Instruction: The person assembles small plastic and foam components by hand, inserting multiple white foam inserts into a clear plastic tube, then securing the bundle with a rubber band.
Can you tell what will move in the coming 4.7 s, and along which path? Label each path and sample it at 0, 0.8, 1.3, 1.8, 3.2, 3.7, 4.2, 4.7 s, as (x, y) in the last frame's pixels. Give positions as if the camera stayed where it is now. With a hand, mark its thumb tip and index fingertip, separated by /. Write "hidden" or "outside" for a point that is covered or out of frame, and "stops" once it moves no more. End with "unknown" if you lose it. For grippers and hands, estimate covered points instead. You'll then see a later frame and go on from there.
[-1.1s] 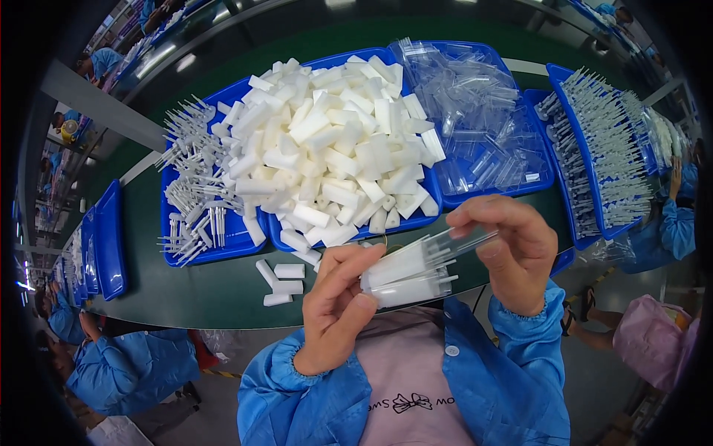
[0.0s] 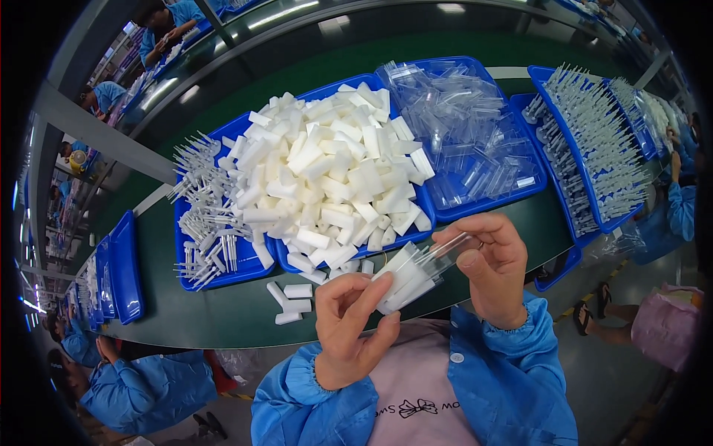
bundle of white foam applicators in clear sleeves: (410, 274) (410, 288) (398, 275) (407, 286) (281, 295) (389, 316) (410, 309) (350, 312)
yellow rubber band: hidden (395, 273) (395, 273) (395, 273) (395, 273) (401, 293) (391, 310) (365, 336)
left hand: (390, 313)/(386, 278) (397, 326)/(401, 296) (394, 306)/(338, 246) (408, 301)/(408, 243) (279, 311)/(303, 246) (416, 328)/(399, 272) (410, 323)/(411, 300) (341, 305)/(368, 308)
right hand: (461, 258)/(458, 223) (457, 271)/(451, 237) (446, 265)/(446, 246) (429, 286)/(415, 257) (410, 270)/(413, 260) (413, 287)/(413, 282) (399, 338)/(377, 315) (428, 354)/(435, 344)

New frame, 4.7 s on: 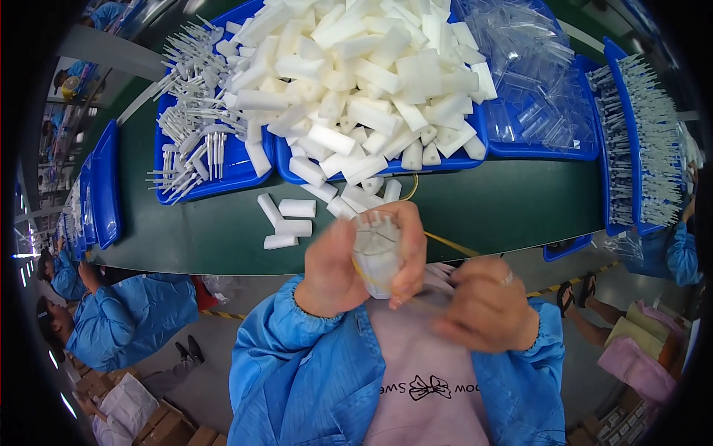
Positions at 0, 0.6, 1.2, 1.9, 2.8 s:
bundle of white foam applicators in clear sleeves: (377, 254) (425, 271) (446, 300) (449, 321) (480, 311)
yellow rubber band: (384, 284) (431, 249) (456, 291) (470, 308) (492, 292)
left hand: (369, 243)/(401, 250) (423, 286)/(437, 181) (442, 266)/(460, 174) (473, 299)/(420, 170) (481, 281)/(498, 223)
right hand: (449, 313)/(461, 304) (464, 287)/(450, 222) (430, 316)/(448, 276) (448, 388)/(428, 285) (497, 353)/(439, 243)

